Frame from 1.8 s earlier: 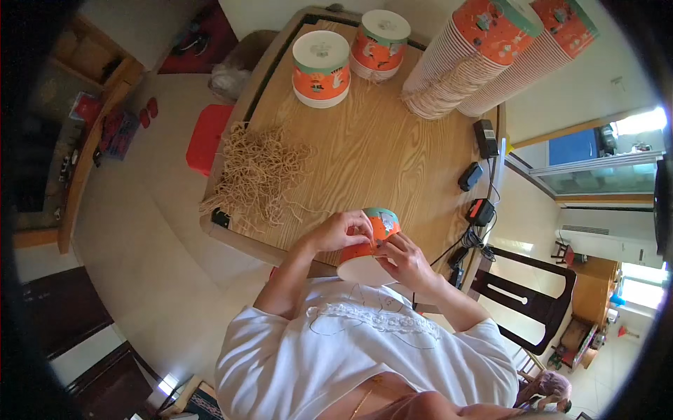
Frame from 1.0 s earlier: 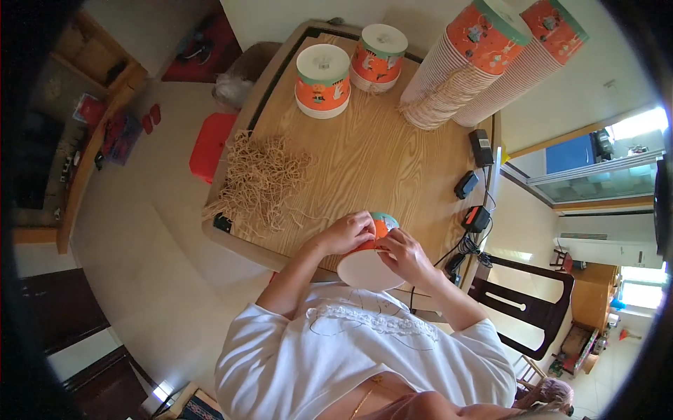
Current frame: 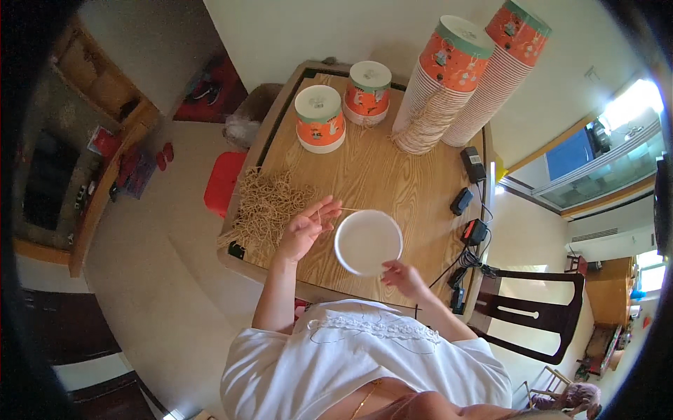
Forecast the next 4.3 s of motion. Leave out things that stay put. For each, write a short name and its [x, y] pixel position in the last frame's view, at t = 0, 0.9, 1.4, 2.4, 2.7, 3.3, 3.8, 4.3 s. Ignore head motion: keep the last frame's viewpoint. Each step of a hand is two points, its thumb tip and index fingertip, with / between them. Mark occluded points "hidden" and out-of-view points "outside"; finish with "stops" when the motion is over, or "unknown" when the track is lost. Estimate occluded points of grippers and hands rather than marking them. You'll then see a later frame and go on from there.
orange paper bucket with green band: [368, 243] [351, 264] stops
piece of tan twine: [348, 210] [359, 255] [359, 244] [349, 252] [349, 252] [352, 243] stops
left hand: [323, 221]/[330, 201] [364, 253]/[371, 252] [355, 242]/[357, 240] [345, 251]/[345, 251] [348, 253]/[348, 253] [344, 245]/[342, 245] stops
right hand: [386, 272]/[382, 265] [370, 250]/[368, 242] [368, 241]/[369, 242] [360, 253]/[360, 238] [358, 254]/[356, 248] [368, 241]/[367, 239] [365, 243]/[363, 239] [364, 243]/[361, 232]

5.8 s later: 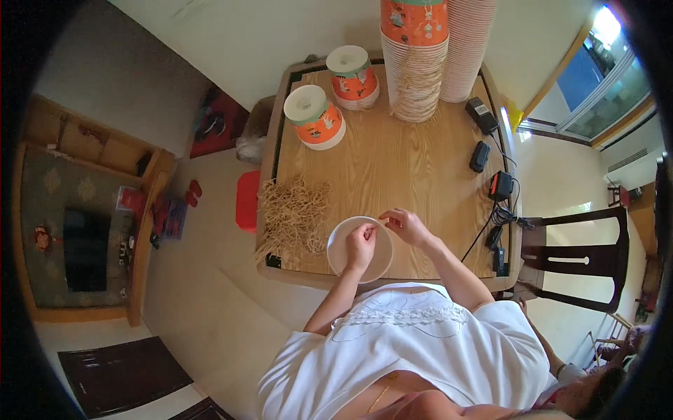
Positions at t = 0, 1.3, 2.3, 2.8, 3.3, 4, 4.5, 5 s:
orange paper bucket with green band: [360, 250] [406, 255] [401, 257] [407, 250] stops
piece of tan twine: [377, 226] [395, 224] [396, 228] [397, 225] [401, 228] stops
left hand: [375, 228]/[374, 228] [389, 220]/[388, 223] [393, 222]/[396, 223] [391, 218]/[395, 220] [398, 220]/[398, 218] [397, 221]/[395, 213] [396, 222]/[393, 217] [392, 219]/[391, 217]
right hand: [388, 224]/[383, 218] [395, 214]/[394, 211] [398, 216]/[397, 215] [398, 221]/[397, 218] [400, 219]/[399, 217] [401, 217]/[402, 216] [400, 217]/[401, 215] [400, 215]/[400, 210]

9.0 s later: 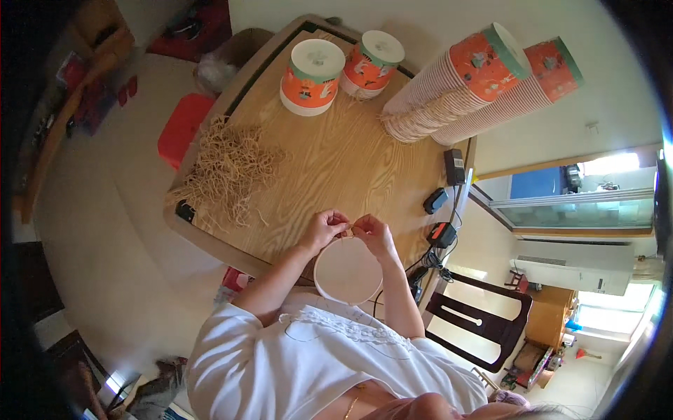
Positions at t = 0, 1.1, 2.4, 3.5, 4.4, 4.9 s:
left hand: [347, 225]/[348, 222] [346, 226]/[346, 224] [348, 226]/[349, 223] [338, 213]/[338, 217] [336, 215]/[337, 217] [339, 210]/[336, 209]
right hand: [354, 228]/[355, 226] [356, 226]/[355, 227] [354, 227]/[354, 227] [352, 213]/[348, 214] [351, 213]/[347, 215] [346, 217]/[345, 217]

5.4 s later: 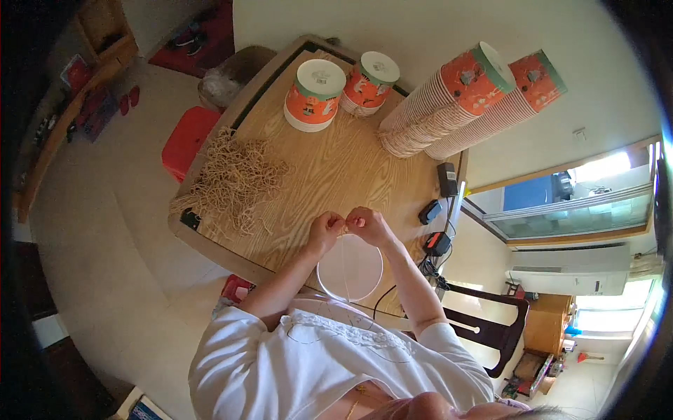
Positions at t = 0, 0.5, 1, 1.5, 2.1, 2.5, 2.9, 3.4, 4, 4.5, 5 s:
orange paper bucket with green band: [349, 267] [351, 270] [348, 272] [347, 274] [344, 274] [345, 277] [340, 278] [343, 277] [344, 268] [348, 271] [369, 279]
piece of tan twine: [344, 246] [344, 245] [344, 247] [347, 241] [347, 239] [345, 242] [343, 246] [345, 265] [342, 270] [343, 276] [341, 299]
left hand: [342, 222]/[340, 222] [339, 222]/[338, 220] [344, 230]/[343, 221] [346, 231]/[345, 224] [346, 227]/[343, 227] [338, 229]/[334, 228] [340, 240]/[341, 239] [346, 244]/[346, 244] [344, 242]/[343, 241] [347, 242]/[347, 241] [362, 245]/[362, 244]
right hand: [349, 225]/[350, 223] [356, 231]/[352, 234] [350, 229]/[350, 231] [355, 232]/[352, 235] [351, 229]/[348, 236] [351, 240]/[349, 245] [350, 245]/[350, 246] [354, 255]/[357, 245] [354, 255]/[354, 250] [360, 266]/[359, 256] [379, 277]/[384, 269]

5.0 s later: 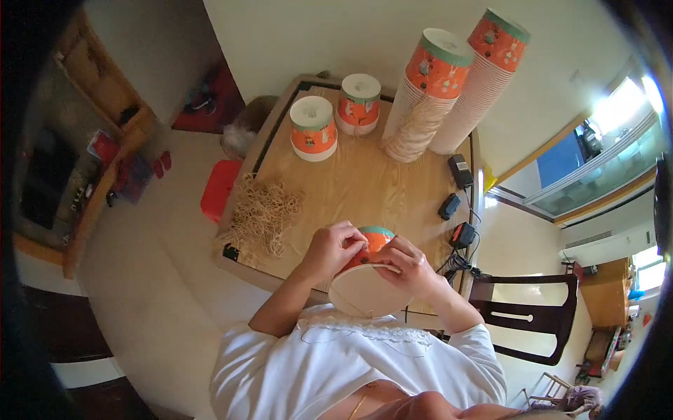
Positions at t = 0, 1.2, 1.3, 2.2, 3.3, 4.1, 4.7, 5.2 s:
orange paper bucket with green band: [370, 273] [371, 184] [371, 189] [389, 153] [364, 74] [357, 92] [357, 97] [358, 98]
left hand: [361, 244]/[361, 244] [347, 200]/[345, 207] [343, 197]/[350, 199] [376, 209]/[375, 204] [379, 101]/[382, 99] [382, 127]/[386, 124] [370, 139]/[374, 138] [362, 132]/[363, 136]
right hand: [379, 269]/[378, 260] [411, 196]/[421, 181] [411, 197]/[416, 190] [426, 168]/[432, 165] [381, 72]/[379, 68] [380, 90]/[372, 87] [379, 98]/[371, 95] [380, 99]/[372, 96]

